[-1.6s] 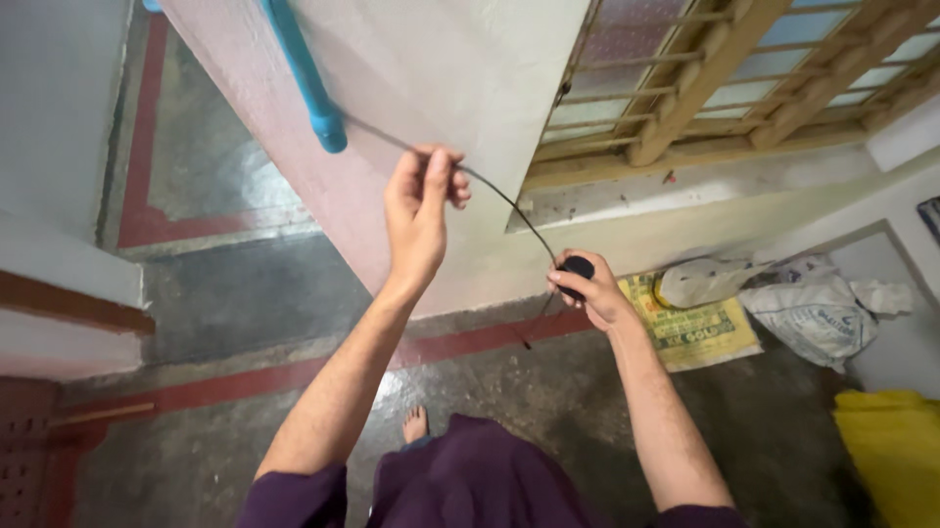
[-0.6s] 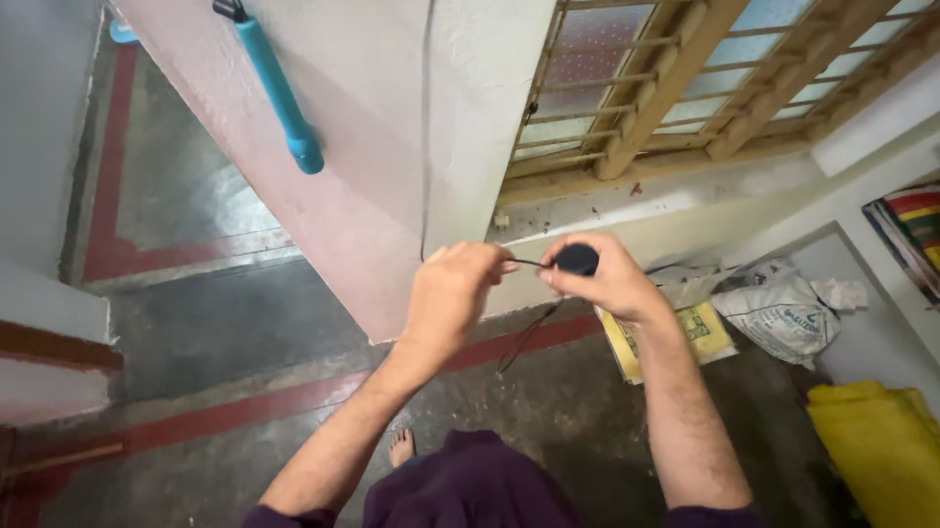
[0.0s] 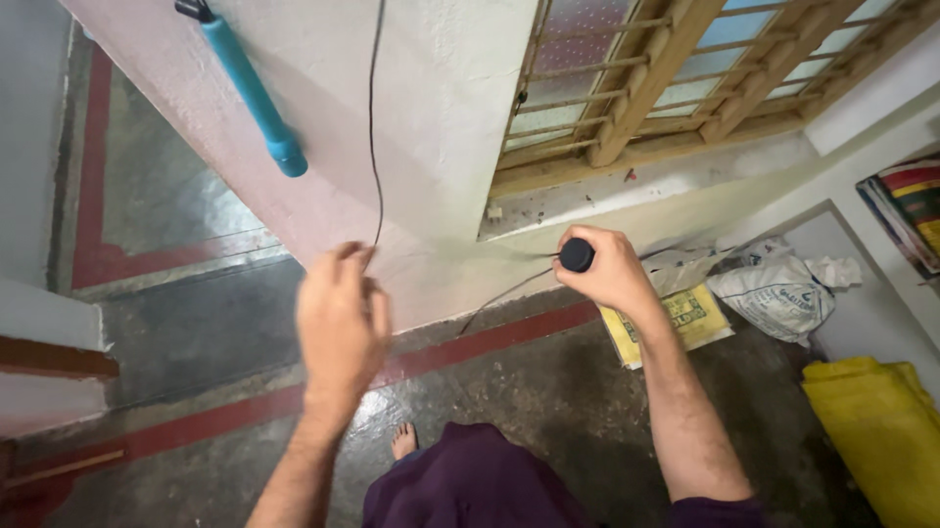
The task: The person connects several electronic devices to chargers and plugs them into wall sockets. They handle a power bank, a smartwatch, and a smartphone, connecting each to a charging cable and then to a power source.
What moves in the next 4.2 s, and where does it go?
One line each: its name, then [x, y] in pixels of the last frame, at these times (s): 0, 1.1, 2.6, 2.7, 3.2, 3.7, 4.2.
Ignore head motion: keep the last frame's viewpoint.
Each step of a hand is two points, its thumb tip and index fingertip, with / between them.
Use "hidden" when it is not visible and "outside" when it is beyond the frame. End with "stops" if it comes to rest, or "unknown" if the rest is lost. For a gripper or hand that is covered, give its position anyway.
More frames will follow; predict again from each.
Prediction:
small black cylindrical speaker with red base: [576, 255] [612, 305] [625, 328] [622, 311] [614, 297] stops
black charging cable: [378, 235] [439, 317] [412, 288] [422, 280] [507, 262] [446, 283] [426, 302]
left hand: [374, 286]/[369, 259] [540, 329]/[557, 344] [549, 274]/[557, 256] [543, 279]/[547, 262] [566, 326]/[576, 316] [570, 330]/[567, 309] [584, 324]/[579, 305]
right hand: [560, 267]/[569, 254] [586, 291]/[595, 282] [612, 316]/[602, 310] [645, 295]/[614, 295] [662, 283]/[606, 279] [648, 296]/[607, 275] [646, 305]/[615, 270]

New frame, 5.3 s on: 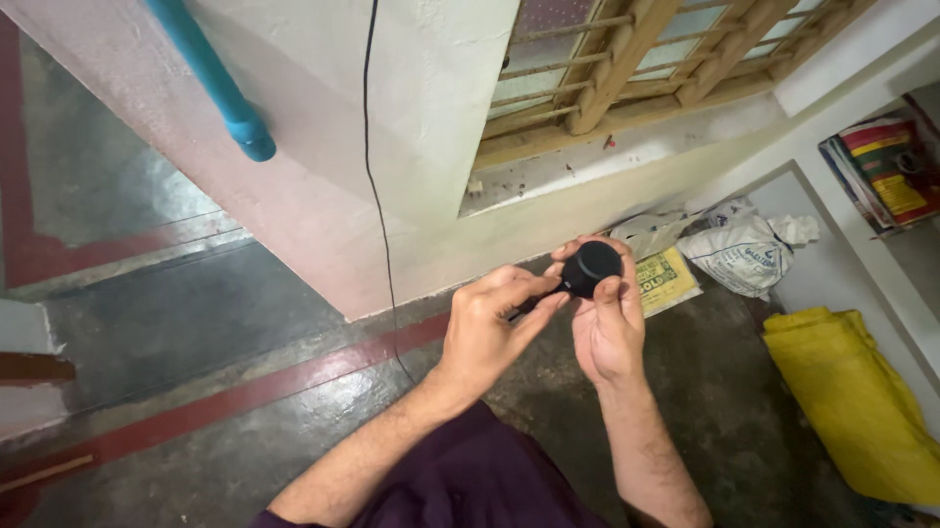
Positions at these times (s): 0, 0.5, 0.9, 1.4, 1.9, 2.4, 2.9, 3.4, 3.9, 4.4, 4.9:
small black cylindrical speaker with red base: [590, 268] [588, 267] [572, 268] [572, 265] [593, 269] [617, 191] [627, 173] [604, 167] [571, 185] [576, 208] [595, 221]
black charging cable: [392, 301] [415, 291] [446, 239] [448, 238] [432, 263] [388, 135] [426, 201] [435, 248] [425, 191] [420, 183] [455, 183]
left hand: [562, 301]/[554, 283] [557, 302]/[553, 275] [535, 279]/[538, 279] [539, 289]/[539, 273] [543, 311]/[561, 282] [520, 143]/[507, 92] unknown
right hand: [616, 283]/[590, 243] [609, 272]/[584, 240] [602, 261]/[577, 250] [600, 262]/[574, 251] [584, 292]/[593, 233] [600, 222]/[625, 163] [609, 209]/[637, 148] [628, 168]/[596, 153] [600, 180]/[572, 180] [578, 190]/[586, 202] [588, 186]/[603, 216]

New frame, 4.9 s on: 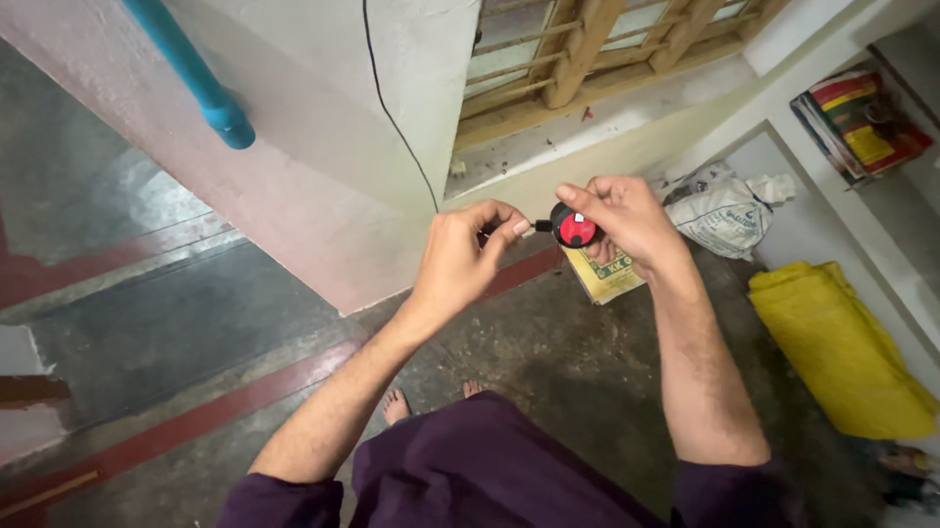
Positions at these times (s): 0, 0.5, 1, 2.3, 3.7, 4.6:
small black cylindrical speaker with red base: [574, 224] [568, 218] [558, 217] [567, 208] [555, 221] [549, 245]
black charging cable: [432, 194] [421, 217] [400, 235] [389, 300] [388, 311] [442, 306]
left hand: [519, 224]/[515, 226] [523, 223]/[520, 221] [521, 241]/[515, 234] [491, 324]/[492, 320] [488, 334]/[487, 328] [484, 351]/[480, 343]
right hand: [565, 190]/[582, 220] [570, 208]/[575, 204] [547, 238]/[564, 199] [565, 223]/[568, 201] [558, 241]/[570, 213] [543, 303]/[552, 291]

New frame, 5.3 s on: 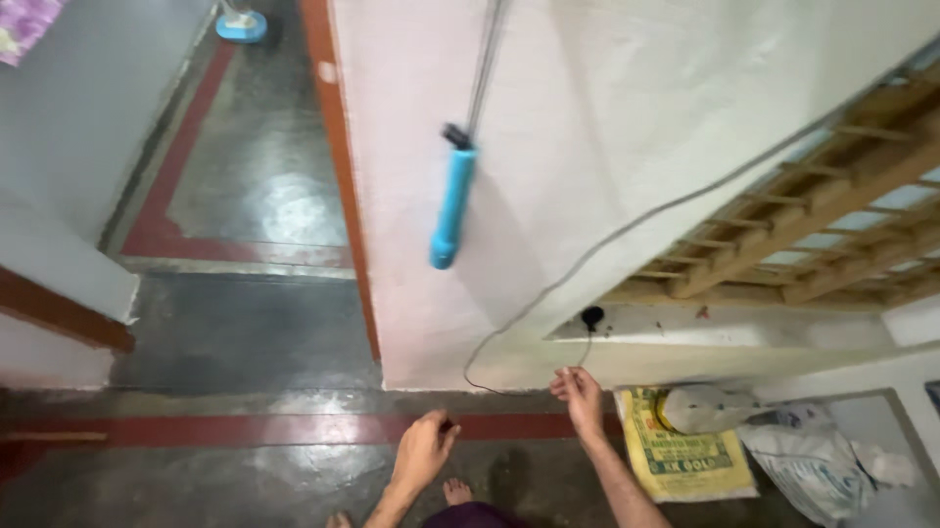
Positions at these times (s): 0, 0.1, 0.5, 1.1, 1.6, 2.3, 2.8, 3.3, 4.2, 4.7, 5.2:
black charging cable: [482, 345] [485, 340] [489, 317] hidden hidden hidden hidden hidden hidden hidden hidden
left hand: [455, 427]/[450, 423] [436, 425]/[431, 421] [324, 412]/[319, 408] [297, 328]/[297, 323] [255, 173]/[260, 171] [294, 9]/[320, 6] outside outside outside [603, 38]/[604, 44] [562, 100]/[564, 101]
right hand: [566, 367]/[556, 371] [560, 362]/[549, 367] [508, 350]/[499, 357] [368, 311]/[364, 326] [333, 177]/[325, 194] [372, 80]/[369, 92] [462, 4]/[455, 17] [490, 4]/[479, 14] [564, 25]/[552, 31] [580, 60]/[570, 64] [544, 122]/[539, 125]

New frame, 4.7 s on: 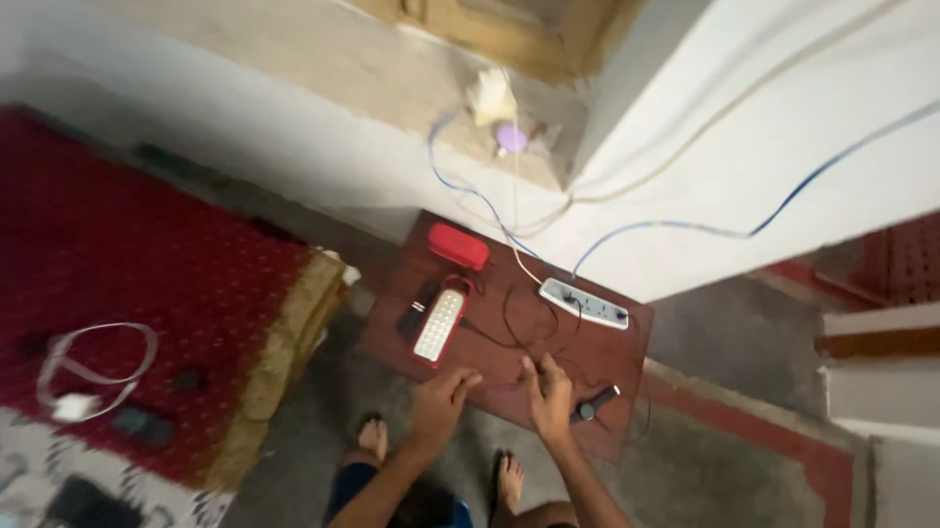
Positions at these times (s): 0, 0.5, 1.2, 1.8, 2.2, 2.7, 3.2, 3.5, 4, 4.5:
smartphone with blue and pink lock screen: outside outside outside outside outside outside outside outside outside [310, 442]
left hand: [477, 378]/[471, 373] [499, 364]/[496, 361] [497, 399]/[496, 395] [448, 425]/[455, 415] [400, 434]/[401, 428] [311, 483]/[305, 481] outside outside outside [334, 471]/[280, 479]
right hand: [527, 360]/[531, 370] [524, 354]/[524, 357] [525, 366]/[525, 367] [479, 378]/[477, 377] [422, 381]/[420, 382] [359, 410]/[358, 412] [336, 425]/[339, 423] [337, 424]/[340, 423] [334, 432]/[335, 430] [362, 448]/[334, 438]

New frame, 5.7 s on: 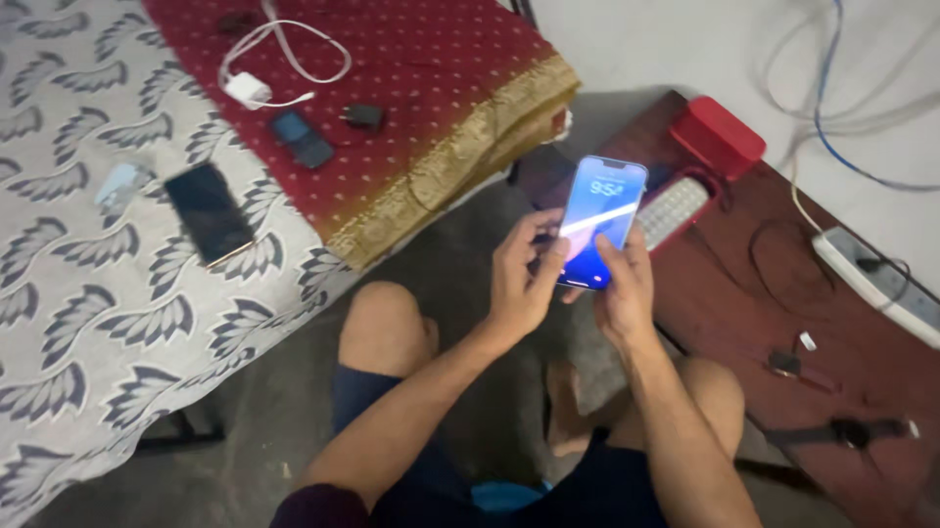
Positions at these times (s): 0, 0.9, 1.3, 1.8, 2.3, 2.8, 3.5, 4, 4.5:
smartphone with blue and pink lock screen: [601, 223] [442, 168] [383, 152] [393, 135] [420, 132] [466, 145] [680, 240] outside outside
white charger with white cable: [248, 89] [248, 89] [248, 89] [248, 89] [233, 86] outside outside [888, 208] [872, 342]
left hand: [563, 240]/[559, 214] [354, 131]/[363, 129] [337, 157]/[369, 154] [242, 98]/[235, 56] [219, 94]/[223, 75] outside outside [863, 170]/[895, 210] [864, 388]/[887, 321]
right hand: [603, 236]/[599, 210] [512, 169]/[463, 160] [462, 147]/[419, 143] [468, 139]/[427, 131] [494, 139]/[454, 131] [541, 144]/[482, 138] [739, 234]/[668, 189] outside/[900, 352] outside/[895, 416]

